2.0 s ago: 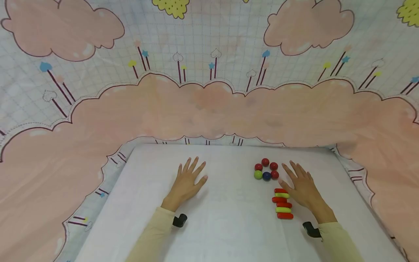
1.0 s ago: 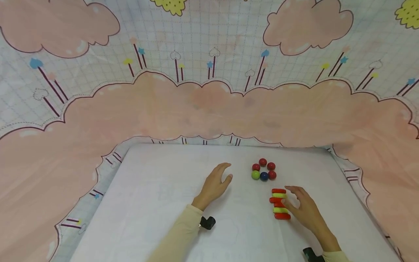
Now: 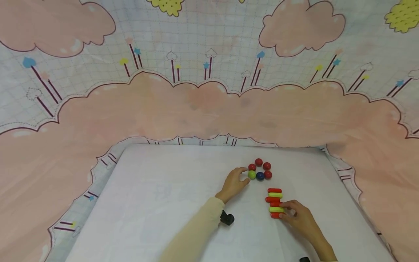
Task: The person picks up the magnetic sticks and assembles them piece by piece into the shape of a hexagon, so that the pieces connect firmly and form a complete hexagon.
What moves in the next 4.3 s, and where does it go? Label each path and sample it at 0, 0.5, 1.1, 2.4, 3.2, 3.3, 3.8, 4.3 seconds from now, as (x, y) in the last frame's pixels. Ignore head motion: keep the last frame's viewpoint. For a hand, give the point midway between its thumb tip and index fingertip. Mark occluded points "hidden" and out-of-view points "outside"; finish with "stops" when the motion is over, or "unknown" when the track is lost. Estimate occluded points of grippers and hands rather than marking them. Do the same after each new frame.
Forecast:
green magnetic ball: (252, 175) (252, 174) (252, 175) (242, 178) (230, 179) (228, 179) (221, 180) (216, 184)
red magnetic stick: (278, 215) (278, 215) (279, 216) (272, 202) (259, 188) (257, 186) (248, 184) (239, 184)
left hand: (244, 174) (247, 174) (248, 176) (239, 178) (226, 180) (225, 180) (218, 181) (212, 184)
right hand: (274, 211) (275, 214) (275, 217) (268, 204) (255, 190) (253, 189) (244, 186) (235, 186)

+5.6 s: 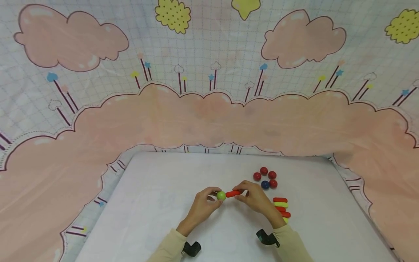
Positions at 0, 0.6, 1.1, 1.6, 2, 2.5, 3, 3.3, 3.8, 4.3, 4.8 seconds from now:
green magnetic ball: (221, 196) (222, 196) (221, 198) (218, 199) (214, 199) (208, 198) (205, 199) stops
red magnetic stick: (233, 194) (234, 195) (232, 197) (230, 197) (226, 196) (220, 195) (217, 195) stops
right hand: (229, 195) (230, 195) (229, 197) (227, 197) (230, 196) (248, 191) (265, 185) (270, 183) stops

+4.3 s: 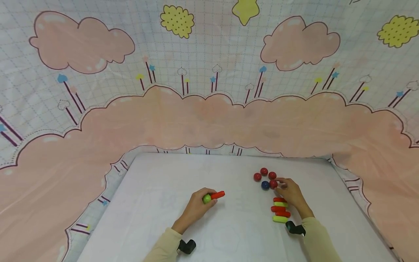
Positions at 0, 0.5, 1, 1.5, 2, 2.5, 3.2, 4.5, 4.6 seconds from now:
red magnetic ball: (274, 184) (274, 184) (274, 183) (273, 180) (267, 179) (255, 184) (240, 186) (230, 190) (228, 192)
right hand: (270, 185) (271, 185) (270, 184) (270, 180) (263, 179) (252, 184) (236, 187) (226, 190) (225, 191)

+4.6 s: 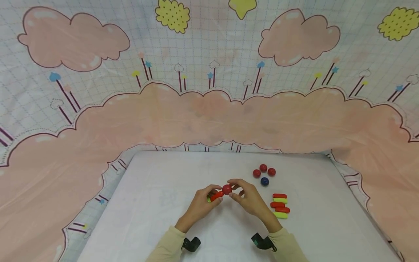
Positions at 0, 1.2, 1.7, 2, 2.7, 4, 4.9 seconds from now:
red magnetic stick: (217, 195) (210, 199) (209, 199) stops
red magnetic ball: (227, 189) (219, 194) stops
red magnetic stick: (280, 196) (280, 196) (280, 196) (280, 196) (280, 196) (279, 194) (271, 189)
right hand: (224, 189) (238, 187) (260, 189) (270, 190) (275, 191) (276, 193) (269, 187)

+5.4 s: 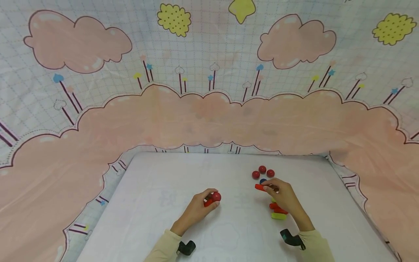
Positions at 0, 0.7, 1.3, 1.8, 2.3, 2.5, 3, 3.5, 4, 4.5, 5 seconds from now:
red magnetic ball: (217, 196) (216, 197) (215, 199) (215, 200) (215, 201) (215, 201) (215, 202) (214, 204) (212, 204) stops
red magnetic stick: (261, 188) (246, 191) (233, 194) (228, 196) (226, 199) (225, 199) (226, 200) (225, 201) (224, 201) stops
right hand: (258, 187) (243, 190) (229, 193) (223, 196) (222, 197) (222, 197) (223, 199) (222, 200) (228, 197) (245, 194) (262, 191)

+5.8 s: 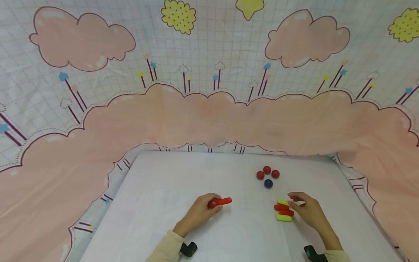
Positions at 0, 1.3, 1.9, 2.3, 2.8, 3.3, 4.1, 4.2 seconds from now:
blue magnetic ball: (268, 183) (268, 183) (268, 184) (266, 188) (264, 187) (253, 186) (245, 191) (244, 192)
right hand: (284, 199) (272, 186) (264, 186) (261, 187) (259, 186) (249, 185) (240, 191) (238, 192)

